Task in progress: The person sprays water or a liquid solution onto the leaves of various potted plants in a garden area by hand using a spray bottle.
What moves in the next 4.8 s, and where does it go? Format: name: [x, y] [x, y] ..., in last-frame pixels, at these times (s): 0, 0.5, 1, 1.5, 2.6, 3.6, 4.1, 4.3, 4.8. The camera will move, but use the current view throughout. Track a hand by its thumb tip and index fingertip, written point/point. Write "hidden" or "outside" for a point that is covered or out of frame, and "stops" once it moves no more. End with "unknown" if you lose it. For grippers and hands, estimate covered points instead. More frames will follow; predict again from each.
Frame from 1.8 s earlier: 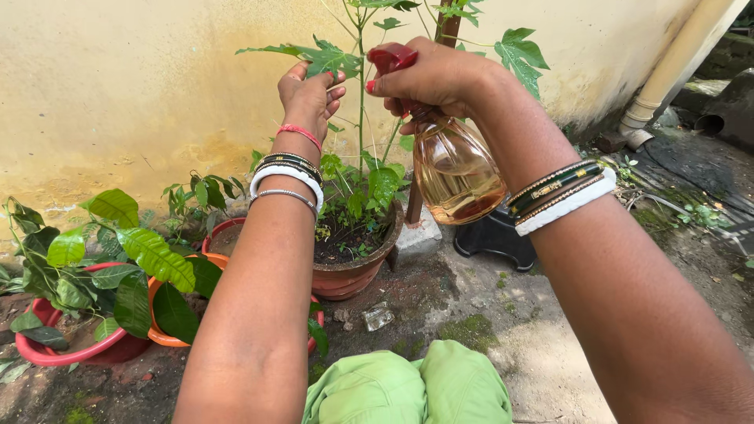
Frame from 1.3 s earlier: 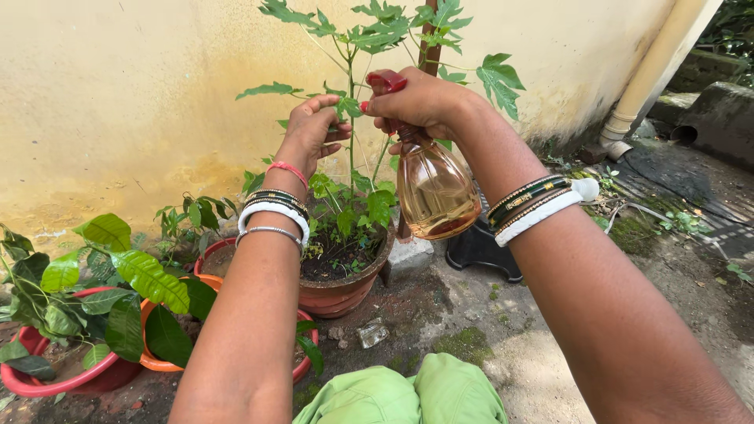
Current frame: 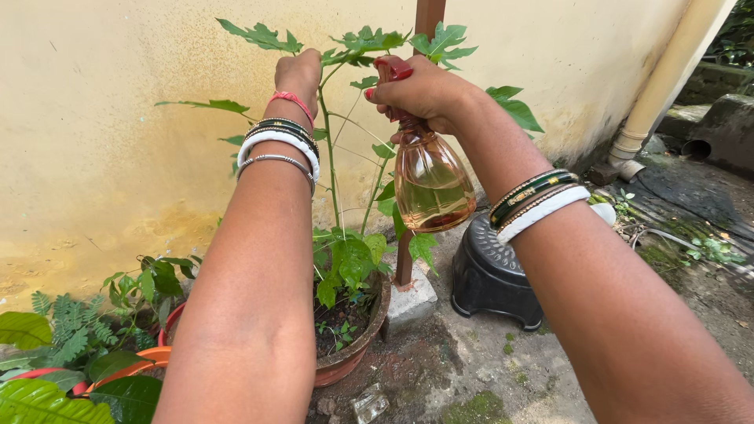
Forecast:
amber spray bottle with red trigger: [429, 172] [429, 181] [435, 205] [443, 224] [518, 237] [556, 227] [565, 227] [562, 224] [536, 225]
left hand: [313, 62]/[311, 73] [349, 103]/[340, 103] [300, 103]/[272, 99] [278, 99]/[292, 113] [278, 93]/[290, 108] [392, 70]/[388, 82] [474, 99]/[455, 115] [461, 97]/[444, 109] [420, 105]/[421, 114]
right hand: [366, 96]/[378, 92] [356, 109]/[367, 107] [337, 132]/[344, 127] [329, 147]/[334, 138] [418, 163]/[419, 156] [489, 151]/[496, 145] [497, 153]/[501, 147] [499, 152]/[503, 143] [474, 151]/[473, 135]

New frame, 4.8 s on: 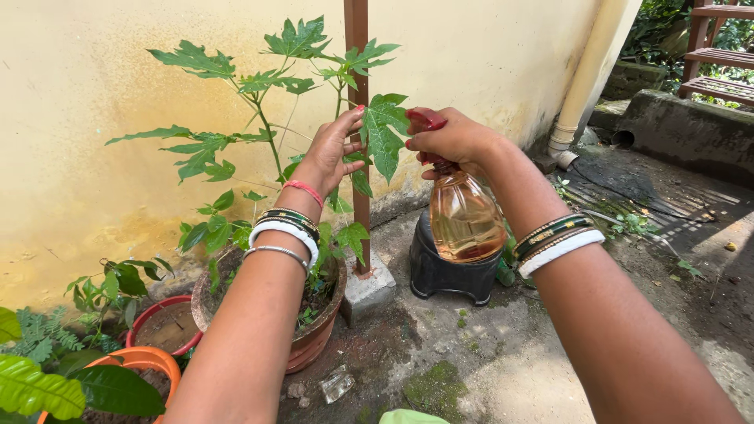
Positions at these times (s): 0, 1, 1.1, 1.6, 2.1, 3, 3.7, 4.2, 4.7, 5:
amber spray bottle with red trigger: [463, 206] [428, 245] [432, 246] [459, 218] [470, 221] [413, 200] [400, 203] [434, 208] [457, 201] [458, 199]
left hand: [359, 110]/[365, 117] [350, 78]/[355, 99] [346, 72]/[361, 108] [321, 89]/[343, 120] [308, 105]/[331, 136] [290, 204]/[278, 206] [298, 159]/[295, 174] [377, 97]/[376, 78] [356, 83]/[336, 95] [349, 83]/[330, 95]
right hand: [407, 146]/[407, 133] [349, 203]/[335, 195] [355, 206]/[338, 199] [395, 156]/[392, 147] [395, 160]/[392, 153] [365, 133]/[365, 103] [347, 136]/[342, 102] [382, 141]/[379, 134] [409, 126]/[401, 112] [406, 120]/[401, 106]

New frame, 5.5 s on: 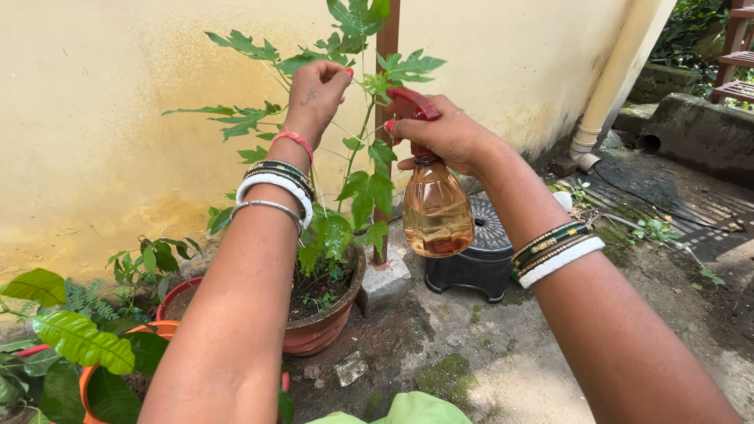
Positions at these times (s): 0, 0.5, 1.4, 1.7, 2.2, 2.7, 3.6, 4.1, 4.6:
amber spray bottle with red trigger: [435, 200] [443, 235] [433, 268] [405, 281] [372, 314] [359, 314] [357, 304] [351, 312] [356, 311]
left hand: [349, 72]/[349, 77] [358, 191]/[360, 188] [325, 215]/[330, 215] [320, 238]/[326, 234] [329, 236]/[329, 229] [312, 244]/[322, 235] [284, 232]/[303, 223] [279, 233]/[309, 217] [281, 228]/[313, 215]
right hand: [390, 129]/[387, 102] [395, 178]/[395, 168] [396, 219]/[395, 206] [377, 234]/[378, 222] [348, 266]/[349, 251] [332, 270]/[338, 250] [336, 258]/[339, 238] [325, 270]/[328, 246] [329, 268]/[329, 248]

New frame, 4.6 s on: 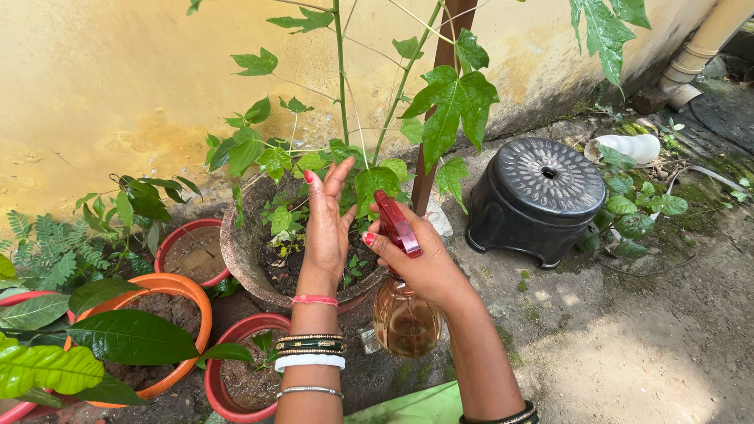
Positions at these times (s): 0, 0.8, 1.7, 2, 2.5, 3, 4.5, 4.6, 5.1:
amber spray bottle with red trigger: [406, 304] [411, 307] [438, 293] [415, 304] [395, 323] [401, 327] [424, 313] stops
left hand: [304, 179]/[349, 159] [263, 179]/[319, 164] [263, 193]/[278, 191] [218, 209]/[204, 210] [268, 207]/[261, 197] [276, 204]/[254, 187] [339, 202]/[343, 203] [333, 194]/[343, 198] [341, 207]/[337, 193]
right hand: [371, 241]/[371, 210] [374, 242]/[372, 212] [409, 225]/[414, 199] [387, 243]/[383, 209] [343, 276]/[333, 249] [351, 278]/[338, 250] [385, 257]/[379, 228] [387, 257]/[380, 227] [385, 255]/[380, 221]

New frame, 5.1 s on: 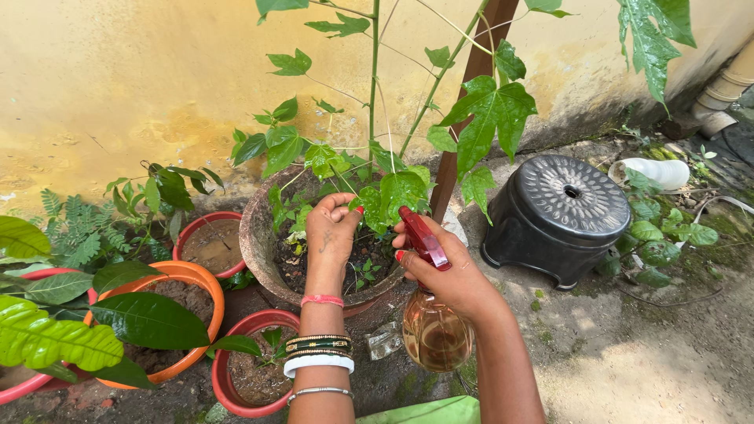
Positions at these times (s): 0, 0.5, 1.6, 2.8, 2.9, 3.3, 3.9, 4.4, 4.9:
amber spray bottle with red trigger: [436, 318] [421, 319] [379, 331] [312, 343] [302, 336] [242, 370] [222, 392] [291, 346] [329, 326]
left hand: [360, 210]/[357, 196] [344, 195]/[340, 190] [312, 183]/[321, 191] [176, 286]/[184, 288] [155, 285]/[169, 289] outside [86, 259]/[88, 264] outside [195, 269]/[207, 271]
right hand: [402, 260]/[399, 226] [390, 261]/[382, 229] [354, 273]/[346, 237] [262, 281]/[262, 244] [253, 282]/[253, 245] [179, 323]/[167, 282] [156, 352]/[134, 313] [240, 293]/[228, 256] [275, 276]/[267, 241]

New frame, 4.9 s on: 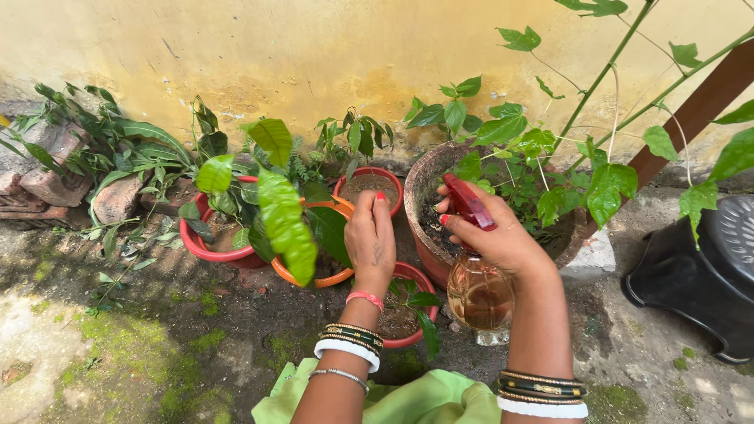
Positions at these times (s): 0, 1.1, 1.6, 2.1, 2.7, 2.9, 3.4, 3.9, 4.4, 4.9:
amber spray bottle with red trigger: [478, 280] [442, 274] [433, 280] [425, 313] [460, 339] [458, 344] [446, 345] [445, 348] [446, 343] [453, 338]
left hand: [379, 199]/[382, 205] [373, 325]/[349, 304] [369, 285]/[352, 278] [365, 294]/[357, 285] [379, 283]/[377, 269] [383, 275]/[380, 264] [383, 276]/[381, 273] [385, 268]/[382, 266] [382, 264]/[379, 260] [384, 262]/[380, 258]
right hand: [446, 222]/[443, 193] [403, 225]/[401, 189] [395, 229]/[391, 196] [384, 267]/[380, 237] [418, 298]/[416, 281] [419, 308]/[416, 294] [408, 312]/[401, 294] [404, 313]/[397, 297] [408, 306]/[399, 287] [414, 295]/[412, 275]

